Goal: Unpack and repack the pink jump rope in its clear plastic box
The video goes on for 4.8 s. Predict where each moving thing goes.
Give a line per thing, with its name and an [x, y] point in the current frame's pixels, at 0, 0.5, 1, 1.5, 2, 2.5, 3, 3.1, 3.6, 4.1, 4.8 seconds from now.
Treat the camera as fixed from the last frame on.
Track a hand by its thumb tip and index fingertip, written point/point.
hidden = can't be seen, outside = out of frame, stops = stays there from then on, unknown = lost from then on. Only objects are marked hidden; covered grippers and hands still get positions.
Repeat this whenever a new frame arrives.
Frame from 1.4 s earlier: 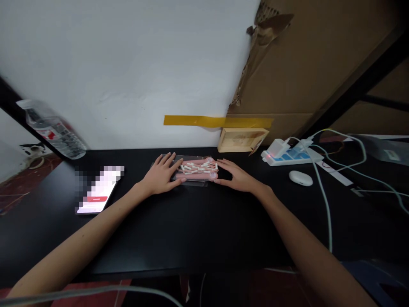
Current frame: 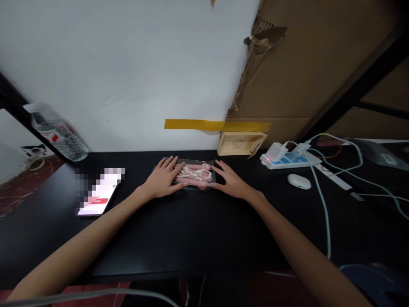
left hand: [186, 184]/[185, 164] [189, 187]/[189, 166] [191, 187]/[189, 166] [188, 184]/[186, 164] [189, 183]/[185, 164] [189, 186]/[185, 163] [191, 192]/[185, 164] [190, 192]/[187, 164] [189, 188]/[187, 163] [190, 190]/[191, 165] [192, 186]/[193, 178]
right hand: [208, 186]/[207, 164] [204, 189]/[202, 167] [216, 173]/[215, 162] [216, 180]/[210, 167] [208, 184]/[208, 168] [216, 175]/[210, 161] [208, 184]/[204, 172] [208, 183]/[205, 170] [209, 177]/[202, 171] [203, 187]/[202, 168] [205, 182]/[205, 164]

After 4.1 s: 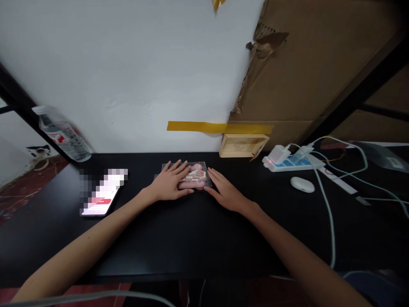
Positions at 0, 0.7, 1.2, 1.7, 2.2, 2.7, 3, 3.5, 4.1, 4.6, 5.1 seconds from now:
clear plastic box: [185, 177] [193, 182] [202, 182] [201, 180] [201, 180] [201, 180] [201, 180] [196, 182] [192, 178] [191, 176] [185, 177]
pink beaded jump rope: [186, 177] [192, 181] [200, 180] [198, 179] [198, 179] [198, 179] [198, 179] [196, 181] [194, 176] [193, 174] [186, 177]
left hand: [192, 192]/[193, 167] [194, 188]/[195, 180] [184, 185]/[184, 168] [183, 184]/[184, 169] [185, 186]/[184, 170] [185, 186]/[184, 170] [185, 185]/[184, 170] [182, 181]/[185, 171] [180, 171]/[181, 168] [181, 190]/[185, 165] [186, 193]/[187, 166]
right hand: [205, 188]/[204, 170] [207, 184]/[207, 166] [215, 182]/[210, 168] [214, 184]/[211, 170] [215, 184]/[211, 168] [216, 183]/[210, 171] [215, 184]/[210, 171] [216, 184]/[215, 162] [213, 181]/[212, 167] [212, 182]/[213, 164] [207, 194]/[205, 171]

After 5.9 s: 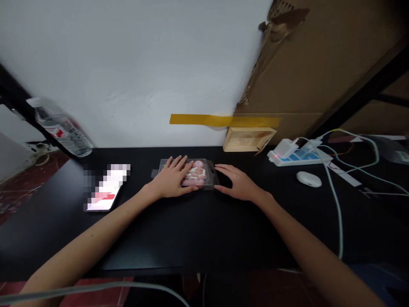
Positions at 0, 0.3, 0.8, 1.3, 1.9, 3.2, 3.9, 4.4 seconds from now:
clear plastic box: [186, 174] [184, 173] [185, 173] [185, 174] [184, 171] [179, 168] [172, 158] [177, 155]
pink beaded jump rope: [186, 174] [186, 174] [187, 174] [193, 175] [204, 173] [217, 170] [228, 173] [198, 178]
left hand: [197, 189]/[194, 163] [197, 189]/[194, 163] [198, 188]/[194, 163] [197, 190]/[194, 163] [191, 187]/[191, 160] [189, 183]/[186, 158] [176, 168]/[170, 152] [174, 162]/[177, 154]
right hand: [213, 187]/[212, 168] [215, 178]/[208, 168] [203, 176]/[200, 171] [213, 174]/[209, 173] [217, 183]/[214, 158] [220, 182]/[214, 164] [234, 185]/[226, 168] [205, 190]/[198, 169]

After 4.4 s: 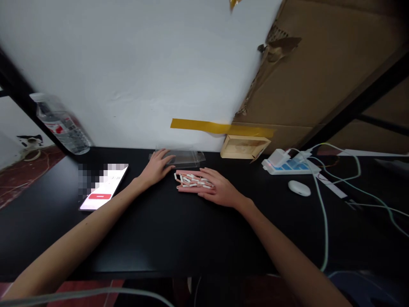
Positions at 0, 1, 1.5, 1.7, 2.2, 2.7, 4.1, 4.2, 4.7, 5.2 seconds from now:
pink beaded jump rope: [195, 182] [199, 182] [195, 169] [190, 174] [194, 179] stops
left hand: [173, 165]/[175, 157] [195, 194]/[196, 172] [196, 184]/[197, 177] [200, 186]/[204, 181] [193, 180]/[209, 185] [192, 178]/[206, 185] stops
right hand: [201, 194]/[195, 173] [204, 193]/[199, 175] [199, 176]/[206, 147] [197, 146]/[184, 145] [199, 149]/[181, 153] [198, 144]/[176, 158] [201, 147]/[179, 155] stops

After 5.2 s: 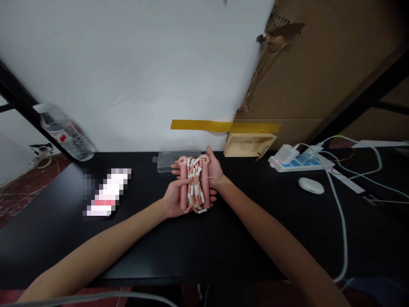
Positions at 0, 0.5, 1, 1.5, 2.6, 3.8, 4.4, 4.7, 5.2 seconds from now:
pink beaded jump rope: [195, 182] [189, 172] [192, 179] [194, 185] [195, 186] [198, 185] [197, 187] stops
left hand: [193, 178]/[211, 186] [195, 177]/[200, 177] [201, 194]/[195, 175] [192, 186]/[193, 175] [163, 175]/[157, 164] [192, 194]/[192, 173] [190, 196]/[191, 175] [191, 197]/[192, 175] [193, 196]/[196, 176]
right hand: [205, 145]/[180, 156] [210, 142]/[194, 148] [208, 182]/[204, 165] [203, 192]/[199, 172] [201, 197]/[199, 171] [200, 197]/[200, 170] [201, 201]/[199, 172] [201, 202]/[199, 173] [201, 204]/[196, 178]

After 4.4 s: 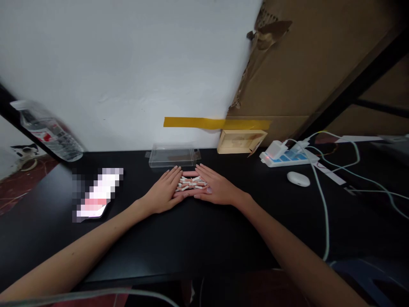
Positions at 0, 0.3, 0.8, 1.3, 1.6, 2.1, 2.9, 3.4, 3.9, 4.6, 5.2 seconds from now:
clear plastic box: [173, 156] [173, 156] [173, 156] [171, 159] [172, 160] [172, 170] [176, 174] [179, 173] stops
pink beaded jump rope: [191, 184] [191, 184] [192, 185] [216, 173] [217, 173] [215, 178] [212, 172] [203, 173] [204, 173] [195, 173] [194, 171]
left hand: [184, 193]/[185, 172] [185, 194]/[186, 173] [187, 193]/[190, 173] [173, 171]/[170, 155] [179, 169]/[174, 150] [172, 183]/[174, 157] [178, 187]/[180, 160] [189, 186]/[183, 161] [186, 186]/[182, 160] stops
right hand: [195, 197]/[192, 169] [195, 199]/[192, 170] [195, 201]/[190, 175] [219, 186]/[210, 164] [218, 187]/[212, 163] [220, 192]/[212, 170] [215, 184]/[212, 162] [208, 179]/[205, 162] [221, 183]/[217, 159] [211, 181]/[206, 160] [211, 185]/[207, 162]

